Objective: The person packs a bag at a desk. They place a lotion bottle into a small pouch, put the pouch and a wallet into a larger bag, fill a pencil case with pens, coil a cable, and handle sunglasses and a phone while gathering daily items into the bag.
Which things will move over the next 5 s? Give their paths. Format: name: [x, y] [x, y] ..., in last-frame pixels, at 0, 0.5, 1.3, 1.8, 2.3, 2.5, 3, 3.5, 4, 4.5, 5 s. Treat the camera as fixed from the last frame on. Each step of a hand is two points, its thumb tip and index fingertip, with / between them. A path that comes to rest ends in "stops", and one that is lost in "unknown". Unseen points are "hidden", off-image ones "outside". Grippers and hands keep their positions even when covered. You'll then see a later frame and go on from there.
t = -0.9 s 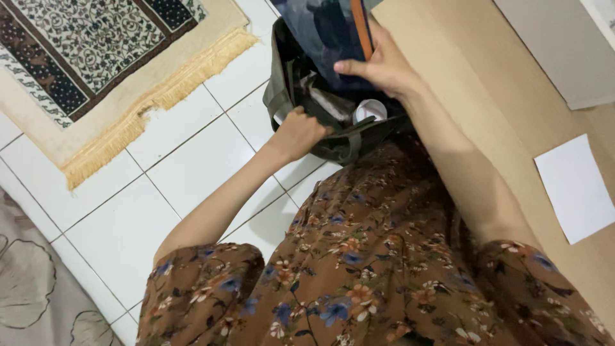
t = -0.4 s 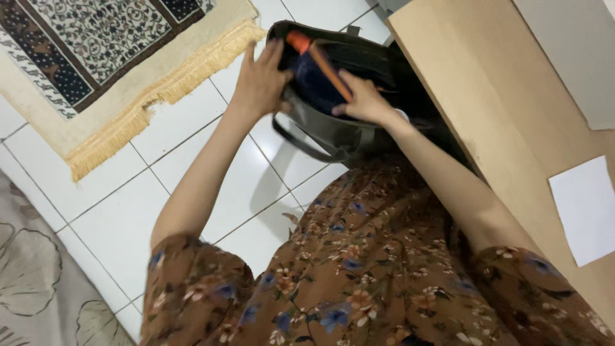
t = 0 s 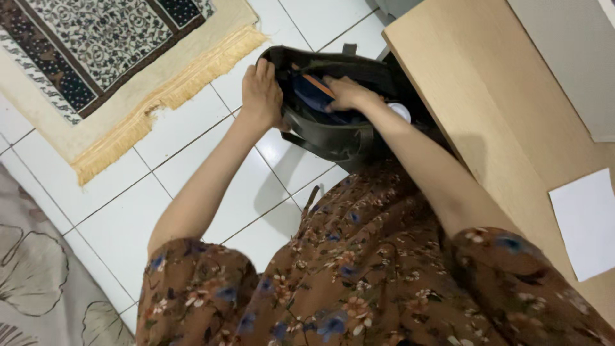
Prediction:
navy pouch with orange zipper: [315, 94] [325, 102] [332, 93] [345, 110] stops
left hand: [283, 135]/[268, 91] [310, 83]/[307, 59] [295, 81]/[297, 59] [400, 109]/[407, 74] [519, 58]/[578, 19] [530, 79]/[609, 35] [599, 310]/outside outside outside outside outside
right hand: [329, 109]/[327, 80] [329, 108]/[331, 76] [358, 140]/[352, 103] [418, 140]/[422, 107] [584, 121]/[605, 103] [597, 136]/outside outside outside outside outside outside

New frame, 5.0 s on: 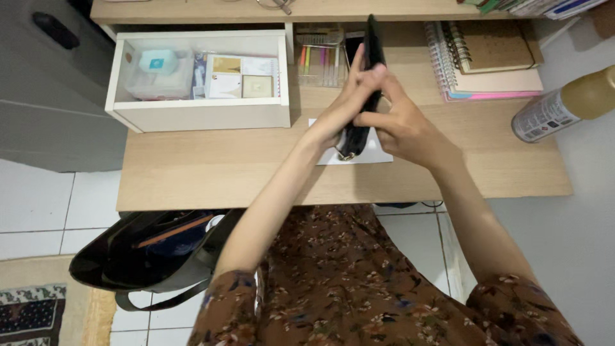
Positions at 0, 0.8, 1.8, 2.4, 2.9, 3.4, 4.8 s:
black wallet: [363, 94] [393, 53] [392, 86] [338, 86] [340, 83] [346, 90] [329, 91]
left hand: [369, 77]/[361, 58] [357, 87]/[319, 51] [392, 139]/[369, 57] [367, 117]/[303, 56] [361, 111]/[304, 52] [364, 112]/[322, 69] [354, 112]/[296, 68]
right hand: [373, 125]/[356, 122] [411, 95]/[427, 71] [451, 73]/[415, 63] [340, 108]/[344, 77] [360, 86]/[369, 57] [366, 67]/[371, 65] [348, 77]/[340, 63]

